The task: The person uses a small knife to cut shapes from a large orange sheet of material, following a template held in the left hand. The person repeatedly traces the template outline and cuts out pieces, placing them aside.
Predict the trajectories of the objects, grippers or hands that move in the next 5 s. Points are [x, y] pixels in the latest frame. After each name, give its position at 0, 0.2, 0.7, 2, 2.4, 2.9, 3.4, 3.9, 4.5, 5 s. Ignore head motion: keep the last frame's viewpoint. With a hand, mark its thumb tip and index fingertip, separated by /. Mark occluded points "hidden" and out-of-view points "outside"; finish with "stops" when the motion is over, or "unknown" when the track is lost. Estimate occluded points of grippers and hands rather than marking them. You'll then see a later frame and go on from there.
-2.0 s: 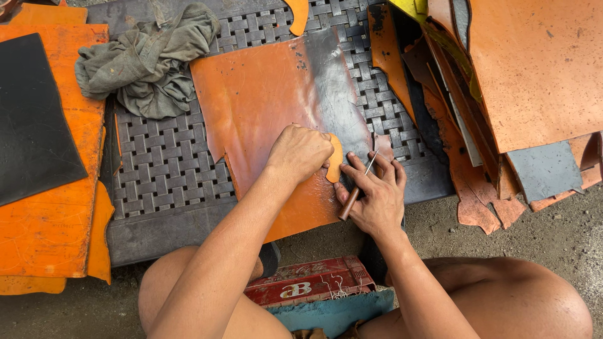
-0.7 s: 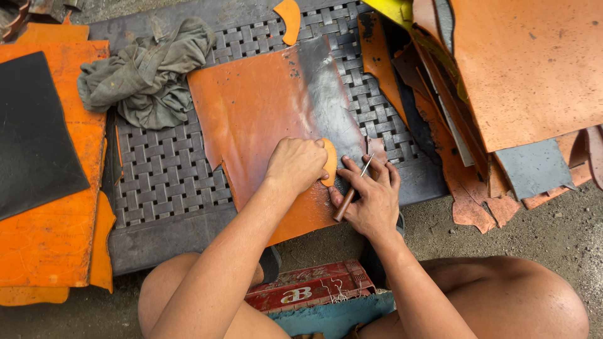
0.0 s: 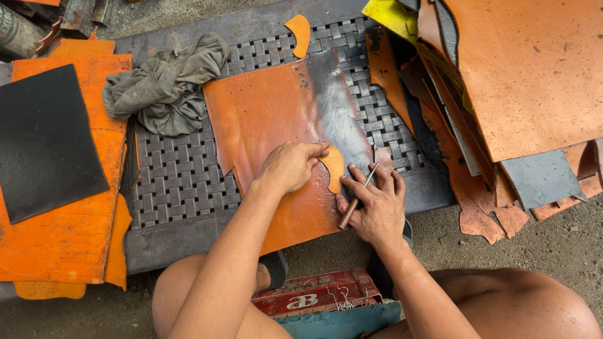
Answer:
small curved orange template: [334, 168] [335, 168] [327, 150] [327, 185] [328, 176] [326, 174] [321, 168] [293, 200] [305, 220] [293, 210]
wooden-handled awl knife: [355, 202] [355, 202] [356, 200] [295, 150] [312, 111] [321, 114] [435, 117] [392, 196] [405, 199] [393, 198]
left hand: [317, 159]/[329, 144] [318, 160]/[329, 149] [339, 189]/[339, 178] [330, 184]/[336, 183] [331, 186]/[332, 186] [329, 186]/[329, 179] [342, 192]/[336, 189] [292, 226]/[280, 200] [284, 218]/[292, 208] [294, 226]/[284, 208]
right hand: [337, 197]/[344, 178] [337, 198]/[344, 178] [341, 196]/[350, 179] [291, 169]/[298, 166] [292, 131]/[304, 142] [301, 129]/[312, 142] [383, 111]/[389, 127] [379, 184]/[384, 179] [390, 184]/[393, 178] [383, 182]/[387, 176]

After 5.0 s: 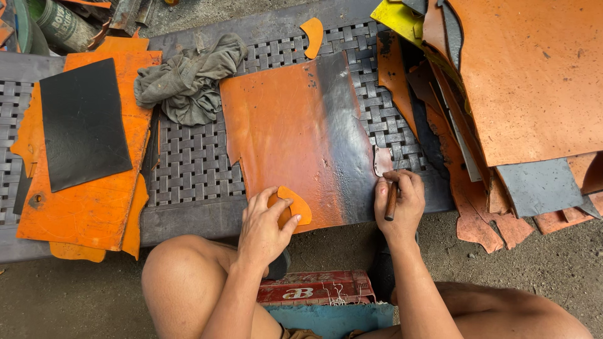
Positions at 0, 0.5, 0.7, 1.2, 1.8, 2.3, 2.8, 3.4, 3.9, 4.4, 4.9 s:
small curved orange template: [296, 204] [344, 176] [357, 167] [353, 165] [354, 164] [355, 163] [355, 165] [355, 160] [356, 160] [359, 167] [359, 167]
wooden-handled awl knife: [391, 198] [388, 197] [377, 194] [377, 194] [378, 192] [378, 192] [379, 192] [378, 193] [379, 193] [396, 141] [395, 148]
left hand: [296, 219]/[288, 202] [340, 192]/[341, 177] [354, 184]/[356, 169] [349, 181]/[352, 166] [352, 182]/[353, 165] [351, 179]/[353, 165] [333, 176]/[352, 164] [351, 180]/[354, 163] [344, 181]/[353, 162] stops
right hand: [382, 181]/[387, 176] [367, 182]/[372, 173] [353, 196]/[363, 178] [352, 194]/[359, 177] [354, 194]/[362, 176] [354, 191]/[362, 176] [353, 192]/[362, 178] [354, 192]/[362, 181] [356, 194]/[365, 182] [374, 130]/[366, 139] [372, 139]/[367, 150]

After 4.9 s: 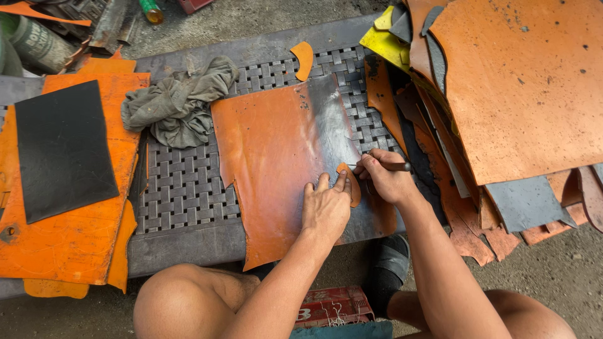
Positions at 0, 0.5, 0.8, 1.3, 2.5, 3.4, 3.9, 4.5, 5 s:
small curved orange template: [351, 185] [352, 187] [354, 197] hidden [346, 200] [345, 192] [344, 192] [326, 203] [266, 235]
wooden-handled awl knife: [387, 167] [399, 242] [392, 243] [379, 236] [341, 159] [329, 141] [337, 133] [453, 208] [409, 237]
left hand: [336, 198]/[345, 181] [338, 197]/[345, 183] [347, 202]/[341, 196] [355, 190]/[354, 196] [357, 200]/[356, 198] [342, 195]/[347, 176] [345, 198]/[350, 181] [340, 247]/[336, 250] [285, 258]/[261, 236]
right hand: [365, 157]/[359, 168] [373, 212]/[364, 221] [366, 217]/[357, 223] [356, 215]/[353, 226] [321, 177]/[333, 187] [307, 155]/[322, 160] [320, 146]/[333, 158] [427, 183]/[426, 181] [388, 231]/[401, 222]

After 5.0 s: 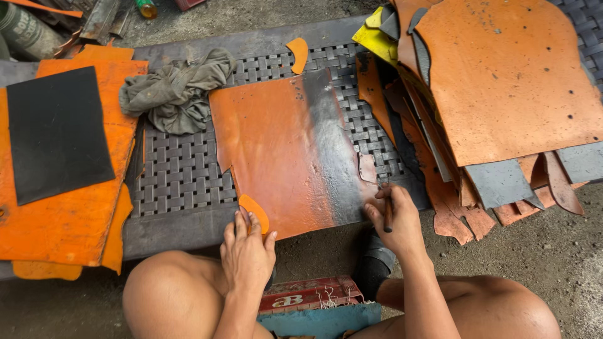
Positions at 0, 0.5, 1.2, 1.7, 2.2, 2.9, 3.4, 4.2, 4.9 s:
small curved orange template: [255, 213] [256, 211] [256, 212] [219, 195] [213, 194] [205, 216] [202, 201] [169, 211] [214, 214]
wooden-handled awl knife: [388, 212] [390, 204] [395, 223] [338, 261] [342, 220] [341, 222] [309, 239] [265, 244] [268, 214]
glossy orange leather sheet with dark band: [290, 155] [293, 155] [303, 162] [292, 156] [293, 158] [295, 157] [288, 160] [297, 159] [297, 159]
left hand: [273, 234]/[251, 215] [272, 233]/[253, 213] [269, 239]/[252, 214] [218, 226]/[213, 196] [226, 209]/[204, 194] [202, 218]/[193, 212] [193, 208]/[195, 203] [157, 218]/[155, 211] [209, 222]/[209, 197]
right hand: [369, 207]/[381, 199] [371, 197]/[382, 195] [373, 216]/[387, 215] [320, 254]/[331, 249] [326, 215]/[341, 206] [326, 220]/[340, 213] [286, 233]/[301, 224] [245, 223]/[245, 218] [253, 203]/[257, 197]

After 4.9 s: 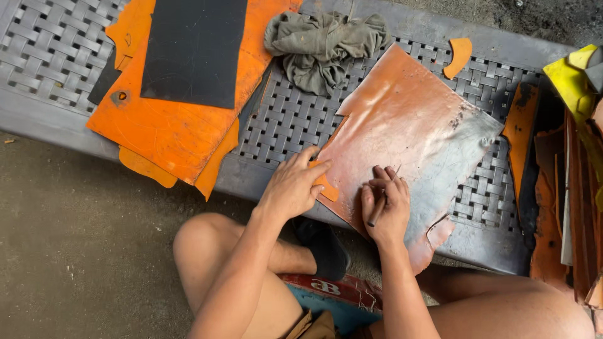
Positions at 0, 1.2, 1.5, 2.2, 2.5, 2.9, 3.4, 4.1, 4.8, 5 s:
small curved orange template: [325, 184] [335, 192] [329, 195] [325, 194] [325, 192] [325, 194] [289, 190] [299, 224] [339, 225] [330, 191]
wooden-handled awl knife: [379, 206] [367, 220] [360, 218] [352, 221] [347, 216] [351, 216] [454, 224] [462, 161] [492, 243] [440, 240]
glossy orange leather sheet with dark band: [407, 155] [407, 155] [407, 155] [407, 155] [407, 155] [407, 155] [402, 160] [349, 162] [411, 197] [416, 203]
left hand: [317, 189]/[327, 165] [335, 203]/[325, 183] [303, 194]/[305, 175] [300, 197]/[303, 177] [320, 204]/[313, 185] [324, 207]/[312, 175] [292, 191]/[280, 193] [302, 228]/[293, 231] [340, 232]/[329, 222] [334, 196]/[324, 191]
right hand: [368, 189]/[373, 184] [351, 211]/[352, 205] [351, 213]/[353, 209] [339, 203]/[350, 209] [330, 212]/[338, 194] [337, 213]/[341, 197] [440, 212]/[460, 211] [442, 156]/[466, 152] [479, 227]/[503, 227] [436, 221]/[454, 205]

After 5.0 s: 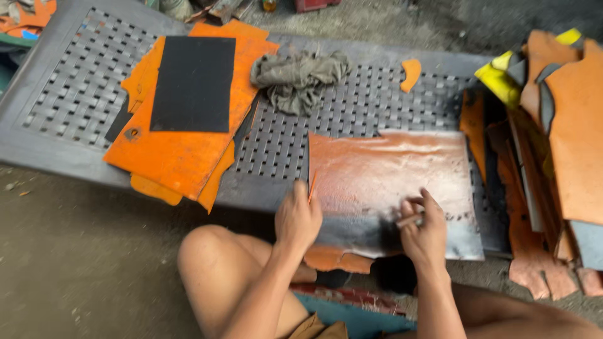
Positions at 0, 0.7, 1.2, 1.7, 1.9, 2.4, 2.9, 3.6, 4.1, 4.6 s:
small curved orange template: [312, 189] [318, 173] [316, 160] stops
wooden-handled awl knife: [413, 219] [329, 192] [363, 177] [372, 179] [369, 180] [336, 181] [331, 182] stops
left hand: [316, 193]/[307, 190] [312, 174]/[315, 158] [313, 174]/[312, 150] [313, 172]/[315, 149] [314, 171]/[315, 150] [313, 172]/[315, 153] [313, 173]/[315, 154] [313, 172]/[315, 154] [306, 164]/[315, 154] [307, 164]/[315, 154]
right hand: [405, 203]/[420, 188] [317, 192]/[324, 173] [355, 162]/[355, 158] [366, 159]/[361, 159] [362, 160]/[357, 160] [319, 177]/[328, 163] [314, 181]/[322, 167] stops

